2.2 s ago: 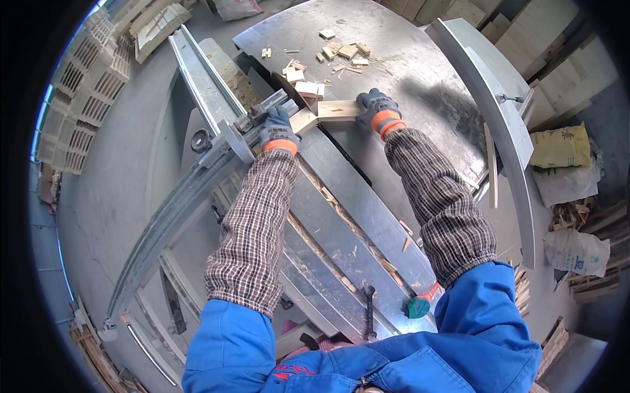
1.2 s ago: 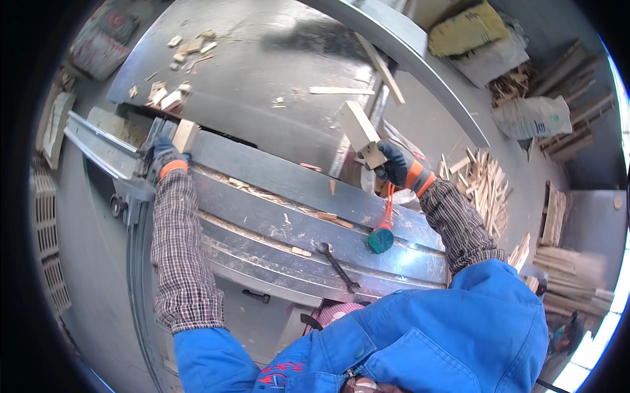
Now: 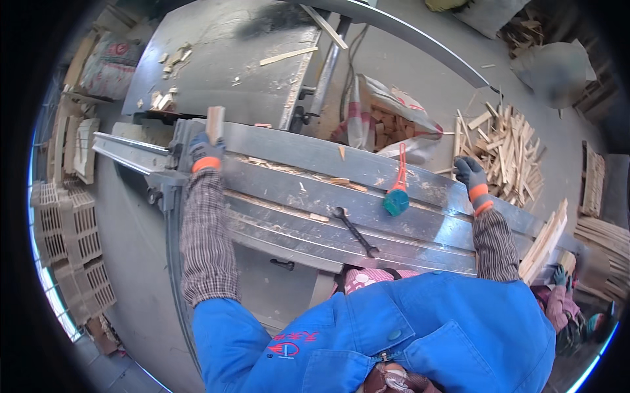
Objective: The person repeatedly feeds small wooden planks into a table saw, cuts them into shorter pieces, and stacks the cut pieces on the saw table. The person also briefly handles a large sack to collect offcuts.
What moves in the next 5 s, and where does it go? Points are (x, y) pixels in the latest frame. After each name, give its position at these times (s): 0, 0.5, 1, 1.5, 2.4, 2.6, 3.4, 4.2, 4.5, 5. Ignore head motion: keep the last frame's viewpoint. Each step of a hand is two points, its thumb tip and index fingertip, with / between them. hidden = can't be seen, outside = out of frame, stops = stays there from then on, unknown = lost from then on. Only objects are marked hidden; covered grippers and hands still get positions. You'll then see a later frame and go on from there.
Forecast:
short wooden slat stack: (458, 147) (478, 231) (478, 231) (478, 231) (491, 227) (496, 237) (504, 245) (508, 238) stops
short cut wooden block: (215, 128) (433, 180) (512, 237) (553, 264) stops
bundle of long wooden planks: (543, 244) (543, 244) (543, 244) (543, 244) (543, 244) (543, 244) (543, 244) (543, 244) (547, 275) (555, 274)
left hand: (220, 140)/(207, 138) (414, 190)/(412, 179) (389, 191)/(384, 180) (373, 214)/(369, 206) (387, 288)/(383, 281) (400, 286)/(397, 281) (454, 278)/(448, 272) (489, 291)/(484, 285) (497, 294)/(489, 277) (518, 287)/(513, 278)
right hand: (457, 159)/(454, 158) (446, 204)/(437, 190) (513, 258)/(520, 255) (495, 250)/(509, 245) (491, 237)/(482, 236) (499, 247)/(486, 243) (505, 254)/(494, 253) (515, 284)/(515, 285) (512, 287)/(509, 281) (517, 289)/(510, 281)

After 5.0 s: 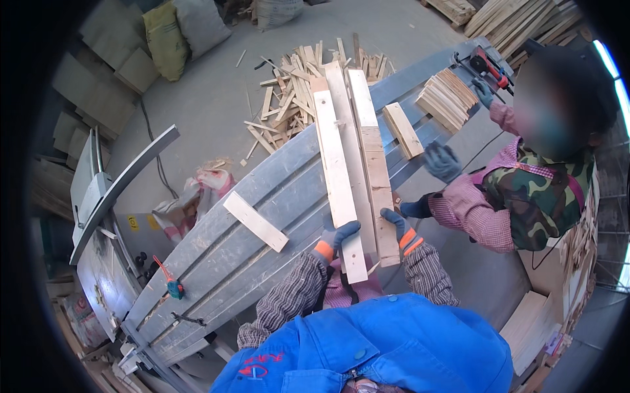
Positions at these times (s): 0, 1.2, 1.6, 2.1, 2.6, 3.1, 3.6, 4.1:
bundle of long wooden planks: (354, 167) (184, 263) (179, 347) (163, 352) (157, 337) (166, 320) (158, 323) (158, 323)
left hand: (358, 222)/(352, 215) (232, 345)/(194, 319) (203, 377)/(196, 367) (186, 369)/(180, 360) (186, 356)/(184, 354) (195, 352)/(202, 352) (195, 359)/(194, 361) (205, 374)/(194, 376)
right hand: (383, 211)/(372, 210) (242, 313)/(230, 288) (209, 361)/(199, 347) (187, 366)/(183, 357) (195, 357)/(202, 355) (199, 338)/(204, 334) (193, 328)/(195, 326) (179, 311)/(182, 309)

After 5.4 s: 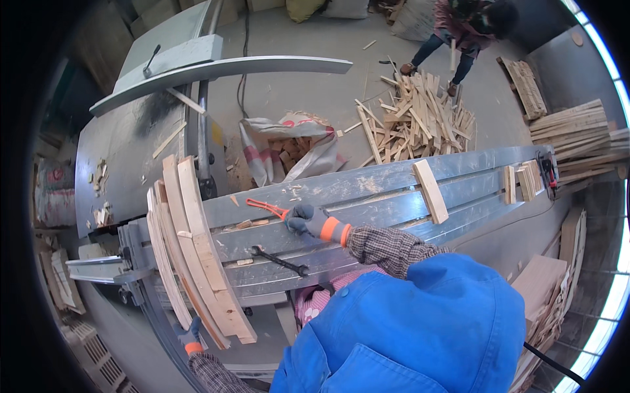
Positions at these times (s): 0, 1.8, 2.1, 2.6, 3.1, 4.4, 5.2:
short wooden slat stack: (430, 192) hidden hidden hidden (429, 189) (463, 187) (464, 183)
left hand: (196, 320)/(177, 320) (179, 307)/(171, 308) (177, 302)/(165, 305) (242, 206)/(231, 189) (243, 197)/(234, 190) (329, 231)/(326, 222) (341, 224)/(338, 218)
right hand: (288, 222)/(289, 223) (378, 161)/(380, 156) (380, 158)/(378, 151) (375, 154)/(375, 148) (423, 202)/(425, 192) (464, 211)/(475, 201) (474, 180)/(467, 171)

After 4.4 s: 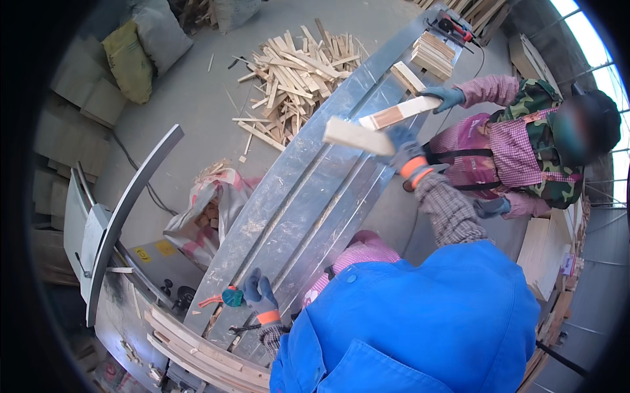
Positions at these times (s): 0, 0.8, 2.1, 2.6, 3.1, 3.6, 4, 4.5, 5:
short wooden slat stack: (358, 137) (362, 126) (333, 133) (267, 179) (254, 145) (285, 143) (289, 144) (241, 127) (364, 117)
short slat with reddish streak: (400, 113) (400, 113) (346, 145) (262, 176) (247, 144) (242, 137) (238, 131) (234, 124) (360, 125)
left hand: (262, 280)/(256, 274) (263, 271)/(259, 266) (281, 198)/(269, 191) (259, 165)/(252, 172) (257, 181)/(242, 185) (273, 188)/(261, 185) (274, 187)/(262, 185) (276, 184)/(263, 183) (269, 182)/(253, 180)
right hand: (378, 158)/(385, 137) (372, 113)/(358, 110) (342, 148)/(337, 146) (301, 197)/(297, 165) (279, 145)/(280, 135) (294, 139)/(298, 134) (297, 140)/(301, 137) (263, 128)/(266, 118) (369, 138)/(380, 130)

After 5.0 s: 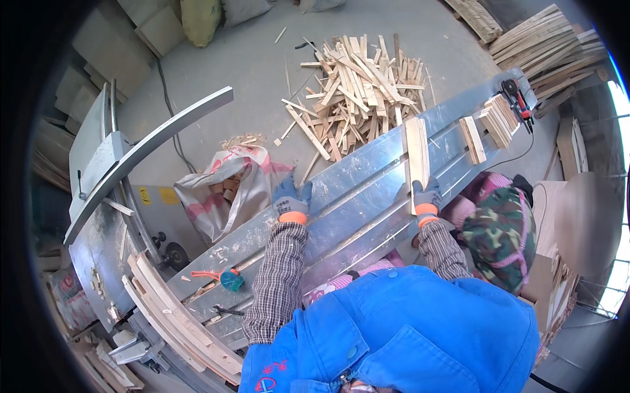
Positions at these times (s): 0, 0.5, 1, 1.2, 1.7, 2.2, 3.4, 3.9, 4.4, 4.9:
short wooden slat stack: (417, 157) (389, 166) (329, 227) (330, 226) (333, 229) (389, 164) hidden hidden hidden hidden
long pale wooden plank: hidden hidden hidden hidden hidden (484, 247) (364, 163) (210, 276) (205, 384) (179, 339)
short slat with reddish streak: (412, 165) (387, 168) (329, 231) (330, 230) (334, 233) hidden hidden hidden hidden hidden
left hand: (308, 186)/(292, 177) (304, 207)/(285, 193) (275, 203)/(289, 192) (280, 205)/(293, 194) (308, 237)/(309, 221) (305, 227)/(279, 205) (252, 314)/(239, 305) (229, 361)/(214, 358) (226, 389)/(211, 392) (220, 371)/(203, 374)
right hand: (415, 180)/(427, 175) (397, 198)/(407, 185) (363, 236)/(361, 216) (362, 236)/(359, 214) (361, 238)/(357, 217) (397, 189)/(404, 181) (425, 144)/(421, 146) (344, 171)/(317, 159) (181, 283)/(174, 277) (156, 337)/(155, 334)

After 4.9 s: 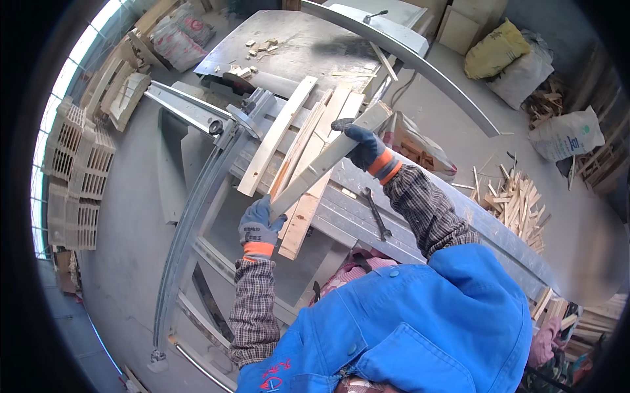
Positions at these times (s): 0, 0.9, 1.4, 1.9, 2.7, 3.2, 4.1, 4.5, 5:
bundle of long wooden planks: (303, 157) (306, 138) (311, 138) (310, 132) stops
long pale wooden plank: (330, 157) (329, 78) (303, 78) (291, 94) (292, 91) (291, 89) (332, 75) (307, 73) (279, 107)
short cut wooden block: hidden hidden hidden hidden hidden hidden (261, 129) (290, 129) (307, 120)
metal sliding saw table with fence: (413, 211) (413, 211) (413, 211) (413, 211) (381, 212) (377, 206) (371, 195) stops
left hand: (284, 216)/(269, 195) (304, 114)/(281, 97) (301, 127)/(295, 128) (276, 110)/(266, 100) (279, 114)/(266, 99) (275, 109)/(266, 97) (280, 110)/(274, 99) (311, 108)/(303, 102) (293, 118)/(284, 113)
right hand: (352, 128)/(339, 125) (359, 69)/(350, 63) (321, 71)/(313, 67) (307, 84)/(298, 82) (307, 82)/(296, 77) (307, 78)/(297, 75) (339, 83)/(329, 77) (316, 77)/(308, 72) (305, 92)/(294, 79)

